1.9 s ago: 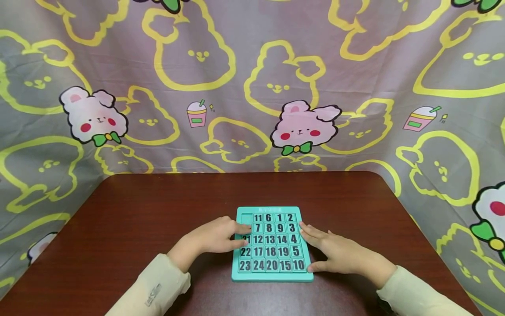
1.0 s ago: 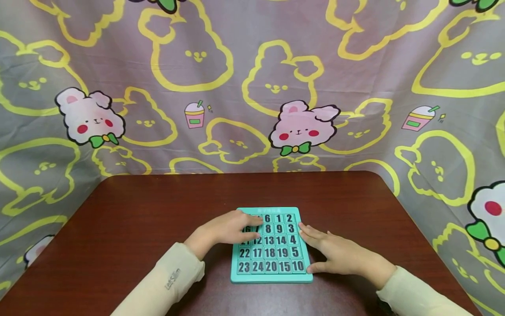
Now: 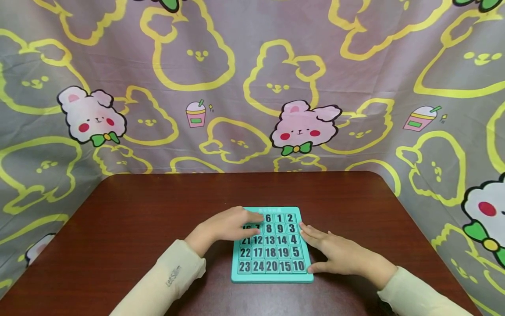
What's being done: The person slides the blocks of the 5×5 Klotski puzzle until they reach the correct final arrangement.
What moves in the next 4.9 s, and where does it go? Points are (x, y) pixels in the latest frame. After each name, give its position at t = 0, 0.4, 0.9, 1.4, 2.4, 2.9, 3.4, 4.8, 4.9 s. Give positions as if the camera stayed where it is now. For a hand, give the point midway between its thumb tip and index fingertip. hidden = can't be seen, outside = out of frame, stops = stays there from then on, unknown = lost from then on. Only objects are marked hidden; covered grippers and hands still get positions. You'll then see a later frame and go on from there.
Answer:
teal number 6 tile: (268, 218) (268, 218) (258, 218) (258, 219) hidden hidden hidden hidden hidden
teal number 1 tile: (279, 218) (279, 218) (279, 218) (279, 218) (278, 219) (268, 218) hidden hidden hidden
teal number 2 tile: (290, 218) (290, 218) (290, 218) (290, 218) (290, 218) (290, 218) (290, 218) (279, 218) (279, 218)
left hand: (264, 227) (274, 228) (265, 228) (264, 228) (280, 232) (269, 230) (282, 229) (287, 232) (289, 235)

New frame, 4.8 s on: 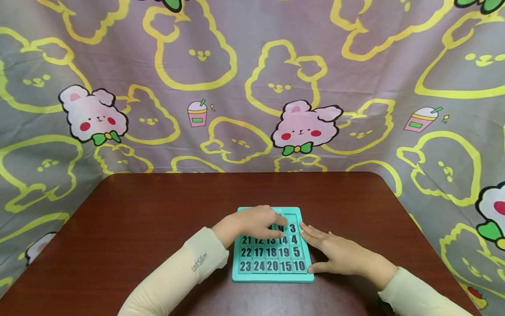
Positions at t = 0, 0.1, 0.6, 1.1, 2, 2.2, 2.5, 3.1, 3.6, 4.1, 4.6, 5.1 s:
teal number 3 tile: (293, 228) (293, 228) (292, 226) (291, 218) stops
teal number 4 tile: (294, 239) (294, 239) (294, 239) (294, 239) (294, 239) (294, 239) (293, 234) (293, 228) stops
teal number 5 tile: (297, 251) (297, 251) (297, 251) (297, 251) (297, 251) (297, 251) (297, 251) (297, 251) (296, 251) (296, 248) (294, 239) (295, 239)
left hand: (288, 232) (290, 235) (294, 237) (293, 228) (296, 251) (296, 252) (295, 245) (294, 240) (297, 262) (295, 258) (295, 248) (298, 262)

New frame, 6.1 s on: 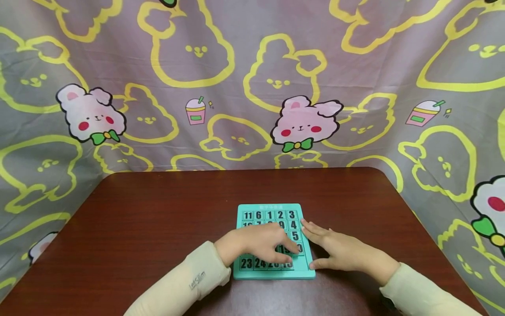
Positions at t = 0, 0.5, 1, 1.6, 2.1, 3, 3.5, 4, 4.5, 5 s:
teal number 15 tile: (286, 265) (286, 265) (287, 263) (299, 262) stops
teal number 20 tile: (273, 265) hidden hidden hidden (274, 263) (286, 262) stops
teal number 24 tile: (260, 263) (260, 263) (260, 263) (260, 263) (260, 263) (260, 263) (260, 263) (260, 263) (272, 262) (273, 263)
left hand: (297, 260) (289, 263) (287, 273) (298, 274) (269, 267) (283, 274) (276, 268) (261, 272) (273, 274) (263, 268)

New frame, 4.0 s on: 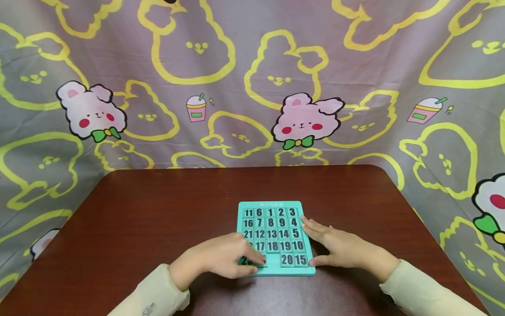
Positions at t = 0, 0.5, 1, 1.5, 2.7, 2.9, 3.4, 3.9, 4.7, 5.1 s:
teal number 24 tile: (260, 260) (273, 259) stops
teal number 23 tile: (245, 261) (245, 261) (245, 261) (247, 260) (261, 260) stops
teal number 22 tile: hidden hidden hidden (248, 246) (248, 247) (248, 247) (247, 248) (247, 260) stops
left hand: (261, 269) (273, 272) (263, 265) (244, 265) (255, 259) (250, 254) (247, 259) (247, 269) (248, 246) (247, 249)

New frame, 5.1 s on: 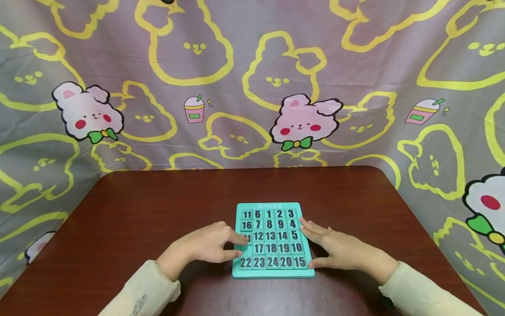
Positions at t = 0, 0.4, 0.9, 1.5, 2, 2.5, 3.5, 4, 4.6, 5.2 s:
teal number 11 tile: (248, 214) (248, 214) (248, 214) (248, 214) (248, 214) (248, 214) (247, 225) stops
teal number 16 tile: (247, 226) (247, 226) (247, 226) (247, 225) (246, 236) stops
left hand: (246, 251) (246, 261) (248, 247) (249, 236) (249, 248) (249, 237) (250, 230) (252, 234) (264, 224) (255, 225)

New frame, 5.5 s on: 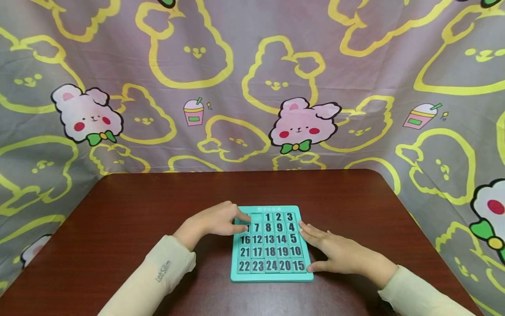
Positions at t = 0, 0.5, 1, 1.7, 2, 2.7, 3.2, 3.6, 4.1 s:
teal number 1 tile: (267, 218) (267, 218) (267, 218) (257, 217) (257, 218) hidden hidden hidden hidden
teal number 2 tile: (279, 217) (279, 217) (279, 217) (279, 217) (279, 217) (278, 217) (268, 217) (269, 218) hidden
left hand: (250, 227) (260, 225) (273, 228) (256, 227) (268, 226) (279, 228) (270, 227) (281, 226) (294, 228)

